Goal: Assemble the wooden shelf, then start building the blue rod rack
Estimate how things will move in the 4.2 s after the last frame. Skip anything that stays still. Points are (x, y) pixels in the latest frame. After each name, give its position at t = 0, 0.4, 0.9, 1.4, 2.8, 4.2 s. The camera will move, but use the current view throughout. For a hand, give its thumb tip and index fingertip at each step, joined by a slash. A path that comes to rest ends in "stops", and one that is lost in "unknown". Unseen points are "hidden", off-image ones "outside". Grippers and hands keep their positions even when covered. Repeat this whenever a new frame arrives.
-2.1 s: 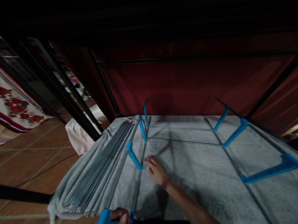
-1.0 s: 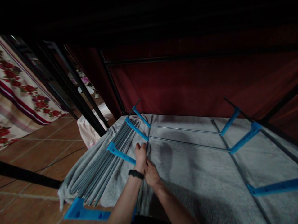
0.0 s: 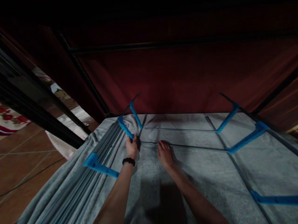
left hand: (136, 137)/(135, 137) (137, 137)/(134, 137) (139, 139)/(137, 139) (139, 139)/(139, 144) unknown
right hand: (160, 150)/(157, 143) (157, 147)/(154, 144) (156, 148)/(153, 145) (157, 148)/(153, 145) (186, 188)/(181, 177) (185, 186)/(184, 175)

